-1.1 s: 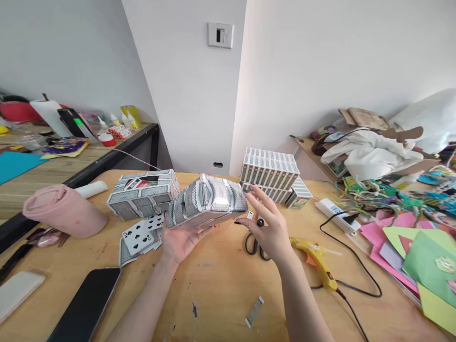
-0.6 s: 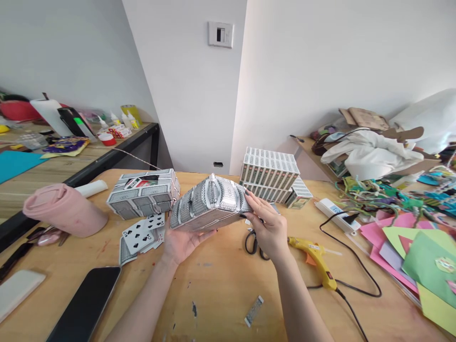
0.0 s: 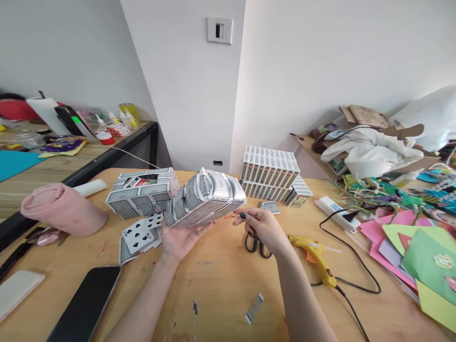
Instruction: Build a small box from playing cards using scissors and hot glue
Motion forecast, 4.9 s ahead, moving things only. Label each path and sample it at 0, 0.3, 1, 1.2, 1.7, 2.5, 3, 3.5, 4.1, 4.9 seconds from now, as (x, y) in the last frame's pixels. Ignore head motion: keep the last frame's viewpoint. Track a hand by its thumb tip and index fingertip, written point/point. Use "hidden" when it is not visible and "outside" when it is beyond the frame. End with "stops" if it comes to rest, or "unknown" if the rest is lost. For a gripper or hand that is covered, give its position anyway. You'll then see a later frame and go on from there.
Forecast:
curved playing-card box lid: (206, 199) (205, 199) (204, 199) (205, 199) (208, 202) (214, 221) (215, 238) (216, 243) (232, 219) (225, 222)
left hand: (167, 210)/(189, 199) (167, 210)/(187, 200) (165, 210)/(186, 199) (167, 210)/(186, 200) (171, 214)/(186, 201) (191, 217)/(186, 207) (183, 215)/(192, 216) (198, 227)/(209, 211) (234, 244)/(223, 209) (249, 253)/(231, 219)
right hand: (239, 213)/(235, 214) (273, 195)/(275, 215) (276, 219)/(270, 205) (289, 204)/(284, 195) (274, 195)/(263, 189) (244, 215)/(239, 203) (243, 217)/(236, 206) (244, 209)/(236, 203) (249, 213)/(243, 197) (236, 224)/(228, 223)

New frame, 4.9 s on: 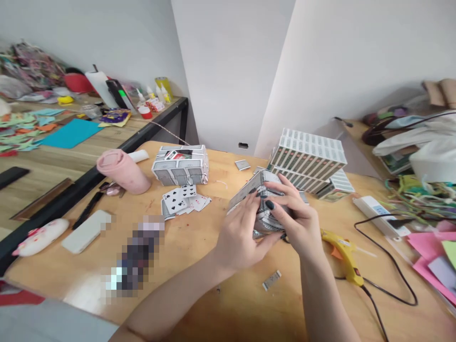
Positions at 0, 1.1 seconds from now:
curved playing-card box lid: (261, 201) (269, 207)
left hand: (281, 234)/(268, 200) (261, 209)/(264, 210)

